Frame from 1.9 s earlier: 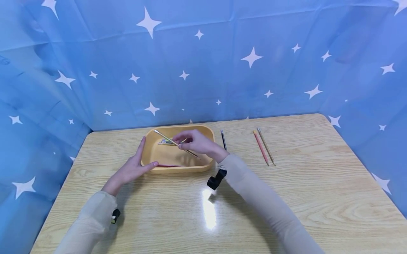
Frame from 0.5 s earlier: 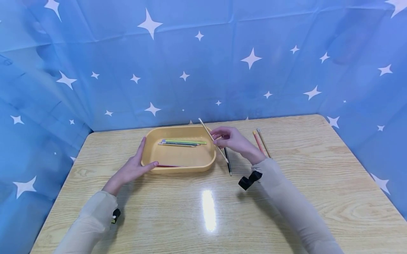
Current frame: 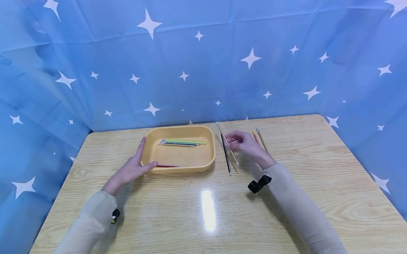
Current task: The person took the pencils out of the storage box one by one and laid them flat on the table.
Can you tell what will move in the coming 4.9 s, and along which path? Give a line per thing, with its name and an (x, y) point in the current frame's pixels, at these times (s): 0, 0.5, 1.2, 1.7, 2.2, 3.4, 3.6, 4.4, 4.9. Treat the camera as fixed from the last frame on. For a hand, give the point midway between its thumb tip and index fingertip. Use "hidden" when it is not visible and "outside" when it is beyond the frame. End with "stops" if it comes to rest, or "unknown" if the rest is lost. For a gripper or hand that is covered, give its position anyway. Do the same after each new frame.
yellow striped pencil: (228, 144) (235, 151) (233, 151) stops
right hand: (232, 142) (240, 148) (238, 148) (237, 149) (237, 149) (193, 150) (187, 153) (181, 164) (179, 163)

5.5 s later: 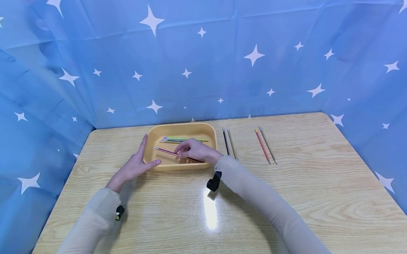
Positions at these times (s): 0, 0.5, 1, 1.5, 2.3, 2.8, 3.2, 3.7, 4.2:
dark red striped pencil: (179, 155) (183, 145) (195, 141) (216, 140) (240, 148) (240, 150) (240, 149) (239, 149) (237, 145)
right hand: (181, 155) (184, 144) (197, 139) (218, 137) (242, 143) stops

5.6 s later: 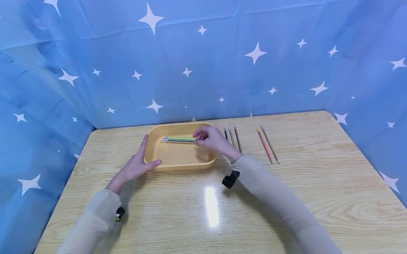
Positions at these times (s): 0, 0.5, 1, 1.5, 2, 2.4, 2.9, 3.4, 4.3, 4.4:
neon green pencil: (186, 139) (186, 139) (186, 138) (184, 144) (182, 146) (182, 146) (182, 139) (193, 136) (240, 140) (242, 142)
blue striped pencil: (182, 140) (182, 140) (182, 140) (180, 145) (179, 146) stops
right hand: (200, 140) (193, 140) (193, 142) (191, 147) (192, 148) (190, 148) (191, 143) (202, 141) (248, 145) (250, 145)

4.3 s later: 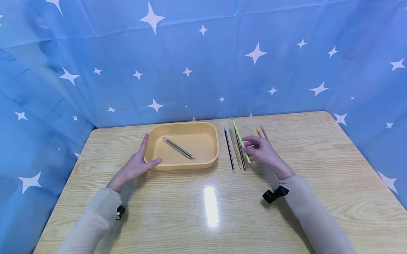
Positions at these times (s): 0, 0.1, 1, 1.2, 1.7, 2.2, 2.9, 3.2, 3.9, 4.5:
neon green pencil: (240, 140) (242, 141) (246, 146) (245, 146) (246, 146) (245, 146) (240, 141) stops
right hand: (248, 144) (249, 145) (252, 148) (252, 148) (252, 148) (253, 148) (238, 136) (226, 134) (203, 140) (190, 146)

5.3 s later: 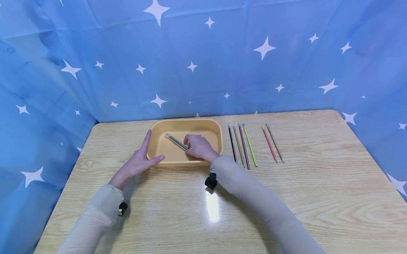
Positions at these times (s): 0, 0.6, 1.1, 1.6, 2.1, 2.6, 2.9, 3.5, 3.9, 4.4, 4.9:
blue striped pencil: (182, 145) (181, 147) (183, 144) (184, 140) (194, 134) (216, 132) (234, 134) (255, 141) (256, 144) stops
right hand: (190, 149) (189, 150) (189, 149) (189, 144) (200, 140) (222, 137) (241, 138) (260, 144) (260, 146) stops

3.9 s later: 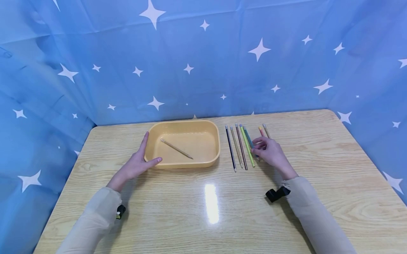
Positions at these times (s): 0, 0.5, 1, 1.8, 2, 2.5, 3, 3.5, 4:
blue striped pencil: (251, 143) (252, 144) (251, 145) (247, 136) stops
right hand: (257, 147) (258, 147) (258, 148) (249, 145) (243, 145) (229, 143) (210, 145) (187, 151) (183, 150)

